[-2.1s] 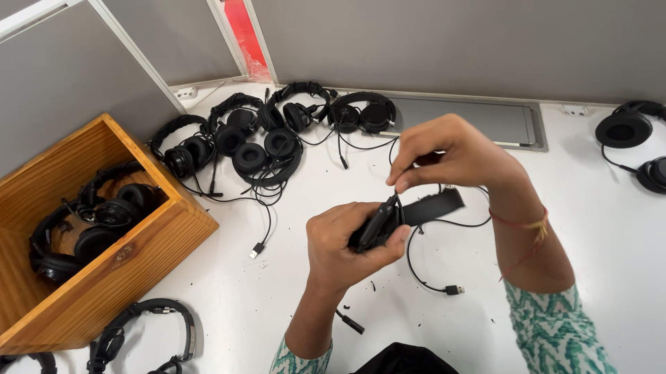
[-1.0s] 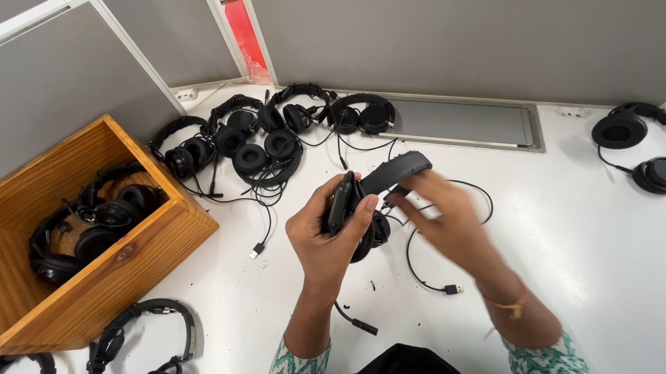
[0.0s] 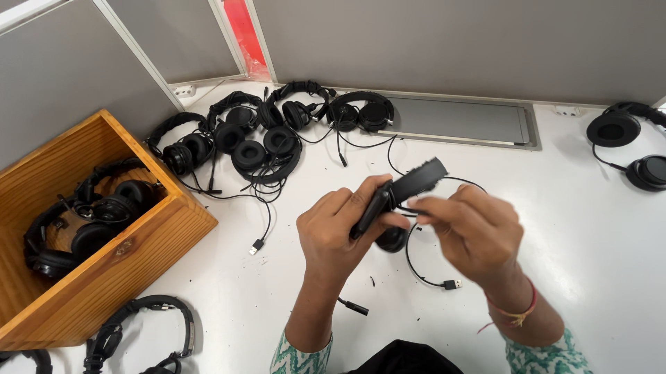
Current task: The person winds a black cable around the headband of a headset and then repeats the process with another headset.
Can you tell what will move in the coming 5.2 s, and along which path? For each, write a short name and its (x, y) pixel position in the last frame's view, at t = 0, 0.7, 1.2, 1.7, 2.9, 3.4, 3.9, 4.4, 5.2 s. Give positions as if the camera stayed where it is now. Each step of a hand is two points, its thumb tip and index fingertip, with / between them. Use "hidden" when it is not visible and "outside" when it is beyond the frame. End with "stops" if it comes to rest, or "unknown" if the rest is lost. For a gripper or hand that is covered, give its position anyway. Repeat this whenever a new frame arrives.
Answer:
black headset with microphone and USB cable: (393, 197) (396, 213) (379, 203) (358, 192) (318, 182) (324, 184) (341, 191) (350, 189) (378, 212)
left hand: (407, 214)/(379, 175) (392, 216)/(378, 190) (370, 197)/(363, 174) (339, 187)/(333, 165) (276, 186)/(271, 167) (288, 191)/(284, 170) (320, 195)/(310, 172) (347, 192)/(325, 170) (395, 219)/(366, 192)
right hand: (412, 211)/(420, 200) (393, 186)/(389, 185) (408, 173)/(385, 166) (413, 185)/(412, 174) (499, 169)/(503, 180) (501, 147)/(498, 139) (420, 199)/(410, 186) (372, 210)/(359, 189) (398, 186)/(391, 184)

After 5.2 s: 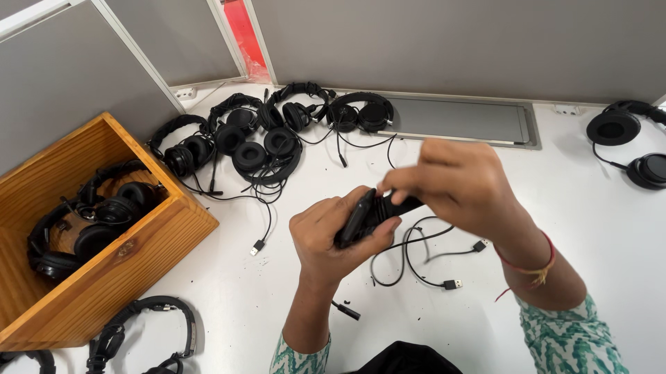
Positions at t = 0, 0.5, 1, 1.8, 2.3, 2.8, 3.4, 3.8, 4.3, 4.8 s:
black headset with microphone and USB cable: (377, 211) (394, 214) (363, 194) (368, 209) (352, 199) (359, 195) (364, 192) (386, 200) (374, 214) (380, 214)
left hand: (394, 218)/(365, 191) (400, 226)/(382, 192) (365, 201)/(344, 175) (339, 209)/(337, 199) (336, 203)/(326, 185) (358, 203)/(339, 181) (387, 213)/(348, 174) (395, 208)/(368, 182) (380, 204)/(374, 179) (379, 197)/(364, 174)
right hand: (397, 184)/(390, 182) (391, 194)/(384, 196) (448, 155)/(453, 136) (376, 175)/(365, 170) (433, 166)/(426, 160) (368, 221)/(355, 178) (394, 233)/(393, 213) (402, 221)/(409, 206) (388, 178)/(389, 175) (378, 176)/(379, 169)

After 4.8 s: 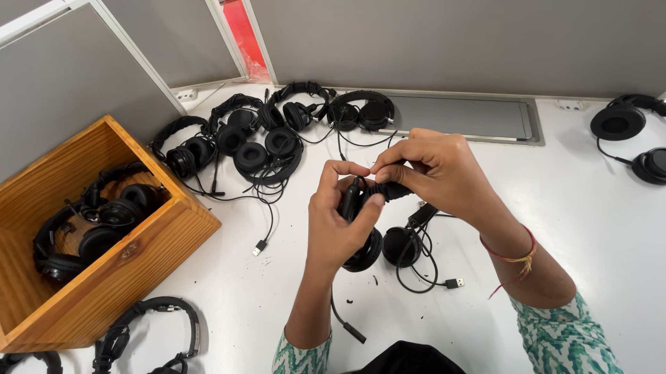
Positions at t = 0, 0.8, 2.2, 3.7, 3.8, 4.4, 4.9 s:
black headset with microphone and USB cable: (380, 213) (390, 208) (364, 189) (375, 203) (372, 199) (358, 193) (381, 195)
left hand: (378, 195)/(363, 172) (385, 210)/(377, 193) (370, 188)/(354, 174) (363, 205)/(358, 184) (356, 199)/(353, 181) (350, 187)/(340, 179) (376, 191)/(363, 181)
right hand: (378, 175)/(379, 167) (393, 175)/(383, 174) (394, 221)/(392, 206) (419, 154)/(411, 149) (415, 162)/(407, 152) (418, 187)/(418, 188) (386, 208)/(382, 206)

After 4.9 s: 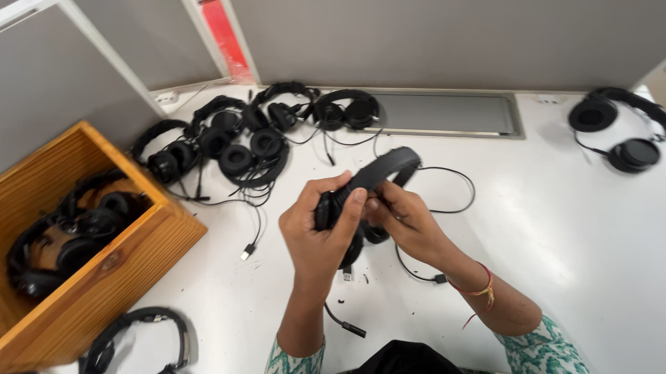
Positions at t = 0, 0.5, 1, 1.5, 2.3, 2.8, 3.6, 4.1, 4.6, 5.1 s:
black headset with microphone and USB cable: (364, 192) (392, 195) (408, 222) (404, 211) (403, 205) (384, 195) (386, 202) (379, 193) (371, 191) (359, 197)
left hand: (358, 189)/(345, 179) (395, 206)/(377, 185) (407, 226)/(389, 214) (402, 214)/(394, 195) (406, 210)/(396, 192) (391, 196)/(371, 184) (392, 209)/(375, 192) (391, 197)/(372, 175) (395, 208)/(362, 174) (359, 193)/(345, 176)
right hand: (370, 204)/(367, 203) (411, 216)/(410, 219) (388, 145)/(396, 150) (363, 176)/(364, 182) (384, 163)/(377, 160) (437, 185)/(441, 188) (379, 199)/(385, 163) (391, 203)/(393, 196) (397, 190)/(397, 185) (380, 203)/(386, 191)

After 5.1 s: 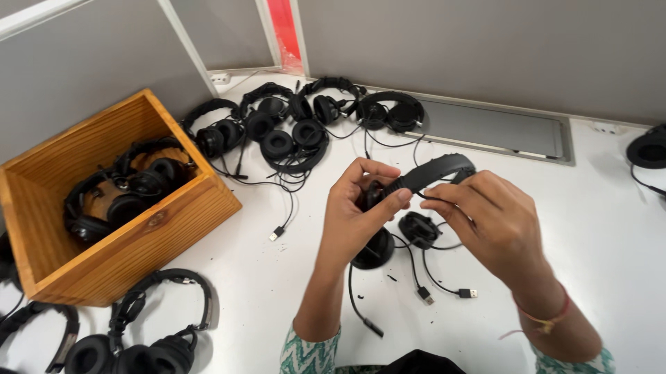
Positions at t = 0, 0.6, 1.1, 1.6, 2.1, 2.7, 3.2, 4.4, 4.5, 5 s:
black headset with microphone and USB cable: (406, 195) (417, 207) (413, 202) (419, 208) (393, 185) (383, 182) (391, 189) (415, 209) (415, 209) (396, 195)
left hand: (406, 191)/(394, 173) (435, 218)/(416, 187) (422, 214)/(401, 181) (418, 216)/(407, 198) (382, 195)/(375, 182) (374, 188)/(367, 176) (370, 195)/(373, 181) (414, 219)/(404, 201) (411, 219)/(401, 201) (386, 195)/(369, 195)
right hand: (425, 205)/(434, 194) (442, 193)/(436, 183) (407, 167)/(399, 160) (399, 197)/(396, 196) (446, 168)/(450, 165) (394, 219)/(385, 203) (401, 217)/(404, 202) (396, 201)/(389, 200) (393, 197)/(386, 196) (458, 170)/(461, 168)

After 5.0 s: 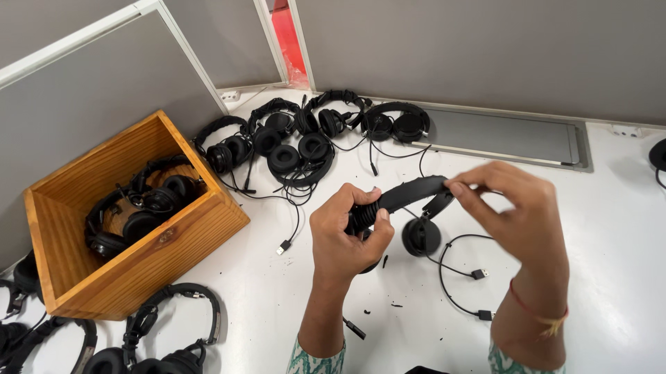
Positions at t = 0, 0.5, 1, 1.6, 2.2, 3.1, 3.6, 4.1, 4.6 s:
black headset with microphone and USB cable: (395, 208) (391, 198) (390, 193) (405, 232) (411, 226) (377, 200) (377, 200) (364, 189) (364, 184)
left hand: (385, 208)/(369, 209) (379, 204)/(366, 203) (394, 199)/(379, 189) (419, 238)/(404, 222) (413, 235)/(408, 213) (368, 200)/(354, 194) (367, 200)/(354, 193) (359, 192)/(339, 182) (375, 194)/(351, 175)
right hand: (458, 180)/(461, 178) (385, 225)/(374, 185) (408, 234)/(406, 217) (424, 212)/(424, 210) (437, 209)/(445, 199) (376, 246)/(381, 214) (373, 251)/(373, 235) (404, 276)/(400, 254) (456, 245)/(461, 233)

